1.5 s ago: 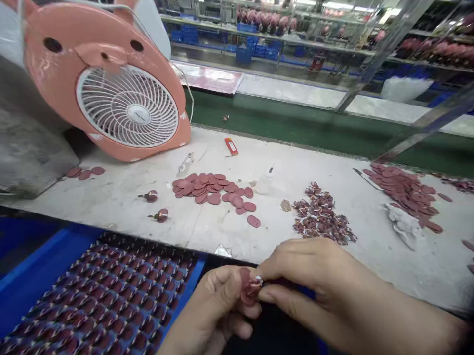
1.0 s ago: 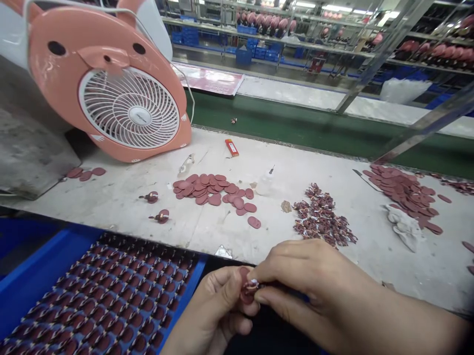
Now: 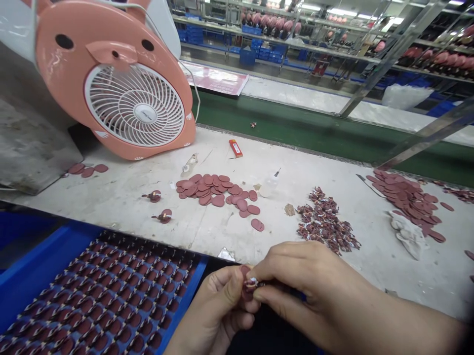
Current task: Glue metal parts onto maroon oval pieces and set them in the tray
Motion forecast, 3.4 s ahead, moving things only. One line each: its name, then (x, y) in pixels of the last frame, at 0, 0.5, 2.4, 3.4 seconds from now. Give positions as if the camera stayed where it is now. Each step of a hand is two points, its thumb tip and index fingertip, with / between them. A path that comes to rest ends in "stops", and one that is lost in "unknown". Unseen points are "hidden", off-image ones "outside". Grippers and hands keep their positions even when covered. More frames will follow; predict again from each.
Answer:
maroon oval piece: (245, 281) (240, 277) (139, 203) (139, 203)
small metal part: (252, 283) (244, 278) (136, 205) (136, 205)
maroon oval piece: (257, 225) (257, 225) (257, 225) (267, 249)
translucent glue bottle: (269, 185) (269, 185) (269, 185) (293, 242)
right hand: (262, 297)/(253, 301) (250, 288)/(240, 292) (283, 183)/(283, 164) (279, 238)/(280, 228)

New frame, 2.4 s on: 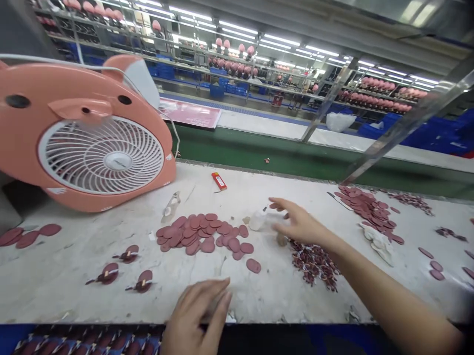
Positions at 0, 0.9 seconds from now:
maroon oval piece: (253, 265) (274, 302)
translucent glue bottle: (258, 221) (299, 289)
right hand: (275, 218)/(270, 198) (286, 290)/(282, 272)

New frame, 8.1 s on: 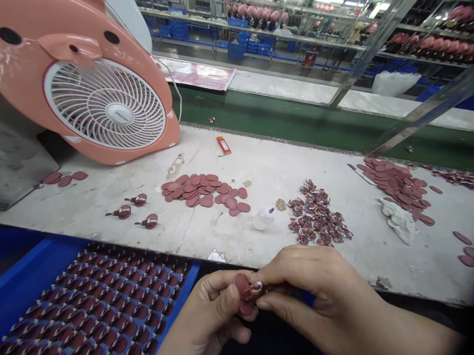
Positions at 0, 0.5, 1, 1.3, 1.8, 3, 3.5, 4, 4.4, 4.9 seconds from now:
maroon oval piece: (244, 294) (241, 285) (238, 285) (236, 285) (234, 289) (209, 280) (174, 274) (114, 245) (133, 186) (136, 182)
small metal part: (254, 290) (249, 283) (246, 286) (244, 287) (241, 295) (215, 283) (168, 268) (109, 240) (129, 185) (133, 182)
left hand: (247, 284)/(255, 297) (242, 277)/(253, 284) (244, 278)/(251, 286) (238, 276)/(248, 293) (234, 283)/(246, 284) (209, 275)/(220, 274) (157, 268)/(175, 263) (128, 254)/(157, 244) (149, 261)/(164, 253) (192, 246)/(199, 237)
right hand: (265, 301)/(244, 295) (260, 295)/(249, 299) (259, 298)/(248, 304) (255, 301)/(245, 300) (251, 299)/(245, 310) (223, 292)/(212, 291) (169, 269)/(165, 265) (107, 242)/(109, 242) (125, 186)/(132, 183) (303, 202)/(320, 183)

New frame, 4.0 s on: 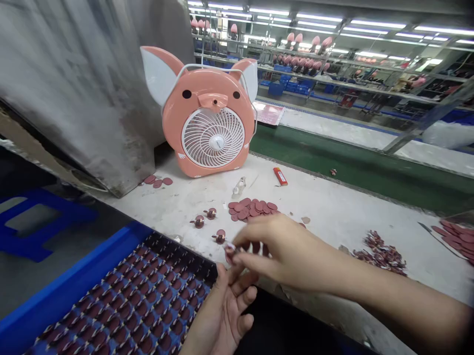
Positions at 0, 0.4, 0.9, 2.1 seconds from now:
maroon oval piece: (231, 255) (209, 197) (212, 193) (212, 193)
small metal part: (229, 249) (207, 196) stops
translucent glue bottle: (334, 264) (334, 264) (334, 264) (371, 293)
left hand: (227, 264)/(245, 261) (235, 276)/(242, 271) (281, 274)/(280, 265) (367, 325)/(352, 300)
right hand: (237, 253)/(231, 252) (206, 196)/(210, 195) (429, 267)/(455, 252) (374, 297)/(345, 285)

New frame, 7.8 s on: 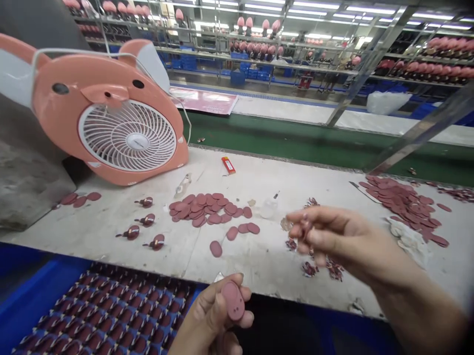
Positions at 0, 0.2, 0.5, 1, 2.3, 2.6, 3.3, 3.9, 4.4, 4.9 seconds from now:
maroon oval piece: hidden (239, 318) (239, 327) (241, 320) (241, 313) (242, 325) (230, 308) (223, 299) (193, 289) (87, 234)
small metal part: (305, 229) (274, 287) (262, 307) (253, 313) (251, 317) (253, 341) (247, 327) (228, 309) (188, 289) (82, 233)
right hand: (310, 237)/(292, 218) (272, 303)/(261, 288) (269, 323)/(251, 310) (262, 325)/(243, 320) (263, 321)/(247, 327) (265, 343)/(251, 346) (258, 323)/(239, 322) (238, 319)/(222, 311) (186, 310)/(176, 290) (90, 236)/(91, 236)

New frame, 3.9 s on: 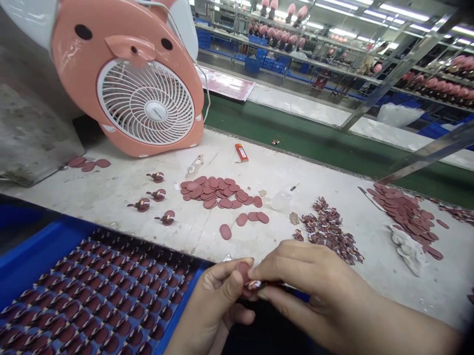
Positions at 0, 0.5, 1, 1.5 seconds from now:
maroon oval piece: (244, 276) (213, 264) (105, 196) (114, 191)
small metal part: (253, 285) (213, 262) (101, 193) (111, 192)
left hand: (248, 271)/(255, 273) (204, 255)/(216, 255) (150, 248)/(174, 241) (181, 262)/(185, 249)
right hand: (265, 295)/(249, 286) (218, 280)/(205, 260) (109, 198)/(109, 198) (122, 189)/(122, 182)

